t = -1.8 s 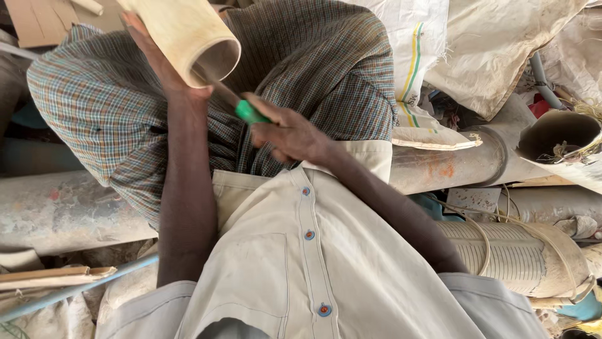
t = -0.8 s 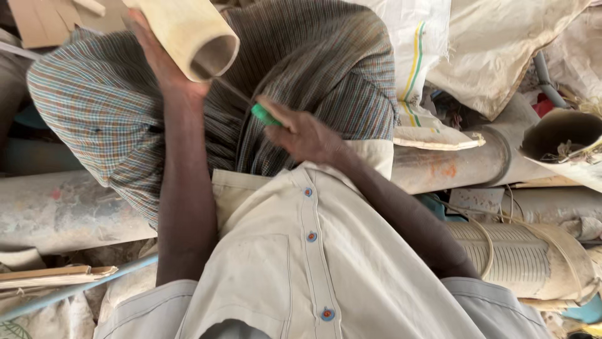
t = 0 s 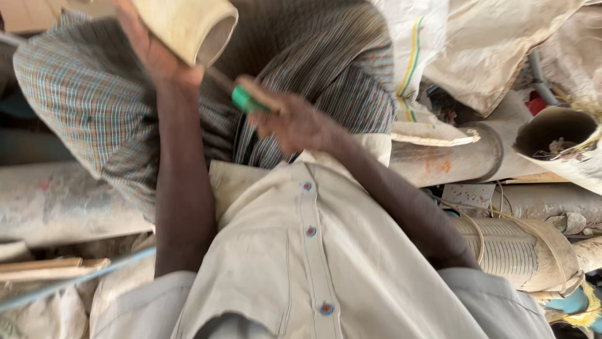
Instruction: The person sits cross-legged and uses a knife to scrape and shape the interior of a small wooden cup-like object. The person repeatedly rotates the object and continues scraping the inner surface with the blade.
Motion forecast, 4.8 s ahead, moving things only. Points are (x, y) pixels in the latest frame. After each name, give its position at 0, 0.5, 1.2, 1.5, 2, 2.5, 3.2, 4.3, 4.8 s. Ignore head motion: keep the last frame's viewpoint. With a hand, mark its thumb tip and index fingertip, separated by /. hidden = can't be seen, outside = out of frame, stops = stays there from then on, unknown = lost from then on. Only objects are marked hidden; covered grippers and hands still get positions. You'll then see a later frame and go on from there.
cream-colored hollow tube: (186, 23) (193, 30) (190, 34) (182, 36) (188, 39) (179, 36) (178, 36) (172, 37) (193, 40)
green-handled knife: (241, 96) (260, 80) (266, 87) (259, 108) (272, 79) (254, 111) (258, 111) (270, 107) (279, 101)
left hand: (126, 20)/outside (130, 21)/outside (125, 22)/(157, 3) (121, 20)/outside (124, 19)/outside (124, 21)/(161, 4) (123, 19)/outside (115, 22)/(142, 0) (115, 18)/(142, 7)
right hand: (255, 113)/(248, 78) (260, 101)/(257, 71) (268, 116)/(266, 84) (270, 117)/(266, 88) (273, 105)/(267, 69) (272, 113)/(261, 80) (279, 112)/(268, 76) (280, 120)/(269, 88) (283, 114)/(272, 81)

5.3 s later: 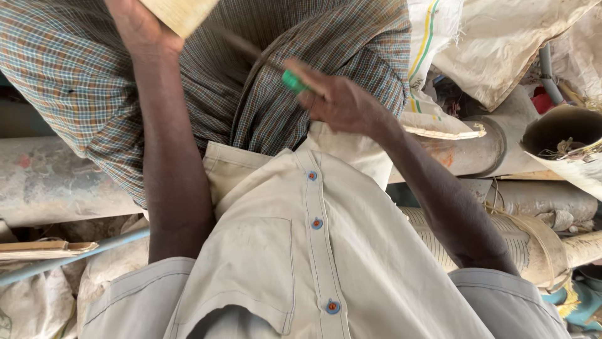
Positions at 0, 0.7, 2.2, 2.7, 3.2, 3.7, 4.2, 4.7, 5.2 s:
cream-colored hollow tube: (179, 10) (185, 7) (166, 4) (193, 7) (194, 7) (185, 7) (195, 6) (187, 1) (200, 5)
green-handled knife: (290, 78) (290, 78) (280, 76) (305, 53) (297, 64) (280, 79) (295, 53) (275, 85) (277, 86)
right hand: (301, 108)/(287, 75) (295, 99)/(288, 60) (295, 100)/(284, 69) (310, 68)/(299, 46) (303, 65)/(301, 50) (291, 78)/(289, 52) (289, 68)/(291, 54) (282, 88)/(281, 75) (275, 95)/(273, 56)

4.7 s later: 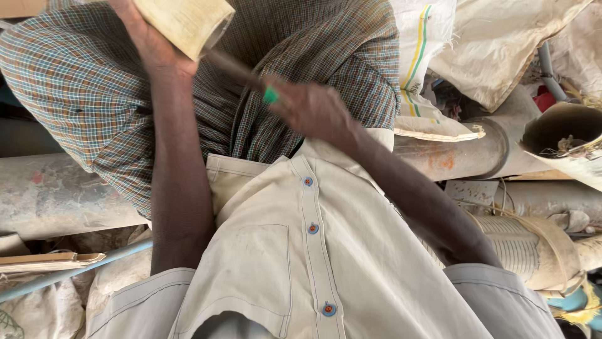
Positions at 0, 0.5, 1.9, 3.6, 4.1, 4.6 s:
cream-colored hollow tube: (184, 19) (196, 22) (208, 32) hidden (202, 32) (211, 32)
green-handled knife: (269, 93) (270, 94) (262, 109) (258, 106) (275, 95) (275, 74)
left hand: (117, 9)/outside (130, 3)/outside (153, 7)/(168, 8) unknown
right hand: (275, 96)/(275, 83) (269, 103)/(264, 66) (273, 109)/(267, 78) (270, 111)/(268, 74) (279, 112)/(272, 78) (270, 97)/(268, 63)

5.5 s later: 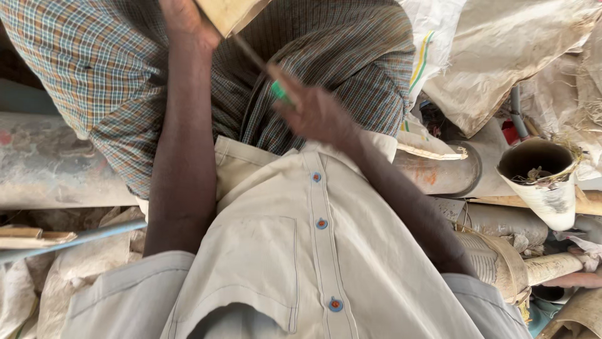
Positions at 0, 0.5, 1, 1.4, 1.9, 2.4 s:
cream-colored hollow tube: (235, 9) (237, 10) (242, 7) (248, 11) (232, 10) (237, 13)
green-handled knife: (277, 89) (311, 69) (289, 92) (283, 94) (286, 88) (296, 77)
right hand: (283, 93)/(283, 58) (301, 92)/(305, 59) (299, 99)/(297, 62) (289, 102)/(284, 62) (294, 97)/(293, 63) (291, 91)/(292, 62)

